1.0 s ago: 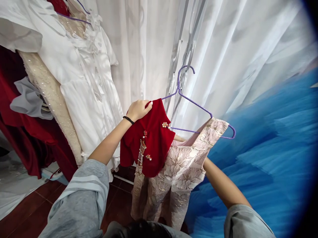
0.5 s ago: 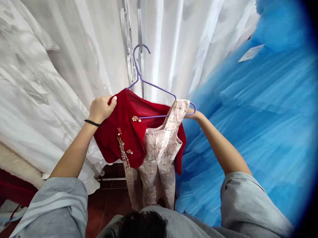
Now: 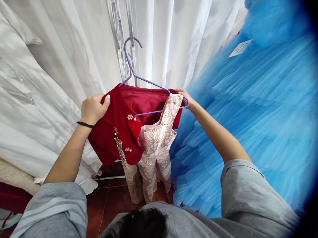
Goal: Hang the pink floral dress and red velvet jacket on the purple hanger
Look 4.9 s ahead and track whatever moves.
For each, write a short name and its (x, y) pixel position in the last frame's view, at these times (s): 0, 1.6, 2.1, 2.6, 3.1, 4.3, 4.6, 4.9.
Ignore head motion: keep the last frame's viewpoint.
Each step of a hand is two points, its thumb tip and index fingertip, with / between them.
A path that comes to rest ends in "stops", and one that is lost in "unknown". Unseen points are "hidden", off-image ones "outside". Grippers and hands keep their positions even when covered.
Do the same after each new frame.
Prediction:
red velvet jacket: (128, 122) (144, 113) (146, 116) (140, 123) (140, 119) (140, 123) (139, 125) (137, 124)
purple hanger: (138, 91) (130, 73) (131, 74) (131, 77) stops
left hand: (108, 97)/(105, 104) (144, 89)/(151, 97) (149, 84)/(146, 89) (152, 88)/(142, 100) (145, 133)/(141, 135) (116, 116)/(115, 115) (119, 100)/(125, 96) (109, 88)/(111, 90)
right hand: (171, 91)/(170, 95) (140, 131)/(137, 110) (201, 95)/(196, 101) (188, 117)/(186, 126) (175, 150)/(173, 155) (135, 177)/(139, 176) (150, 103)/(144, 95) (150, 79)/(144, 78)

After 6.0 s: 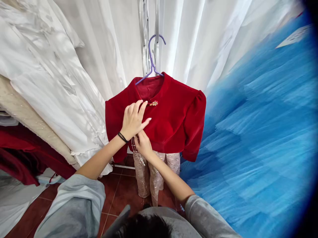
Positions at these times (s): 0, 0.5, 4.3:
left hand: (149, 116)/(145, 102) (135, 110)/(133, 112) (108, 120)/(106, 114)
right hand: (136, 137)/(132, 133) (175, 150)/(176, 151) unknown

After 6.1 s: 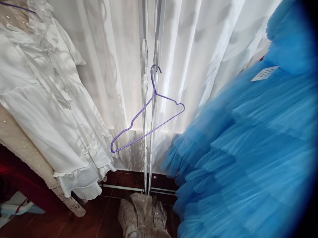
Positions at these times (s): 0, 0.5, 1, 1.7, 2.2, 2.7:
pink floral dress: hidden hidden (139, 193) (138, 187) (136, 180) (154, 176)

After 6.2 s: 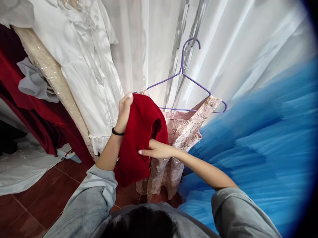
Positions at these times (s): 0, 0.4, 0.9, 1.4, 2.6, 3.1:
red velvet jacket: (141, 136) (132, 143) (110, 138) (95, 147) (152, 111) (148, 123)
right hand: (138, 152)/(144, 152) (121, 94)/(120, 99) (111, 90)/(110, 95) (100, 130)/(96, 122) (157, 79)/(163, 79) (155, 87)/(166, 90)

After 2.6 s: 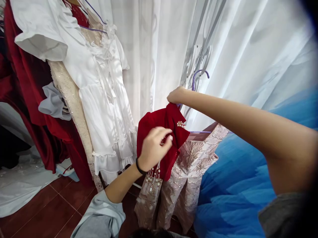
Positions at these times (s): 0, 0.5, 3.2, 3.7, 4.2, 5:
red velvet jacket: (161, 132) (158, 145) (170, 132) (177, 132) (168, 131) (176, 134)
pink floral dress: (180, 175) (180, 175) (180, 175) (180, 175) (195, 179) (182, 194)
purple hanger: (195, 106) (195, 106) (193, 112) (191, 112) (192, 112) (190, 98)
left hand: (170, 137)/(170, 131) (152, 123)/(148, 115) (178, 108)/(170, 111) (177, 108)/(170, 111) (235, 132)/(227, 130) (212, 111)/(215, 122)
right hand: (165, 101)/(171, 101) (166, 110)/(176, 113) (230, 112)/(229, 110) (281, 100)/(284, 93) (250, 130)/(258, 130) (193, 156)/(195, 145)

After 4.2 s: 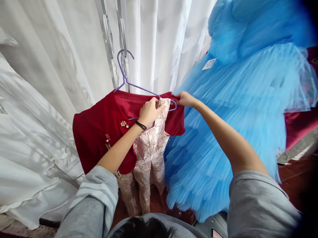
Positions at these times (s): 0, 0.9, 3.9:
red velvet jacket: (117, 124) (123, 124) (130, 123)
pink floral dress: (149, 155) (144, 173) (144, 173)
purple hanger: (130, 98) (124, 84) (124, 84)
left hand: (164, 107)/(159, 106) (144, 94)/(150, 102) (107, 142)/(102, 136)
right hand: (171, 103)/(175, 101) (144, 137)/(143, 127) (146, 147)/(145, 137)

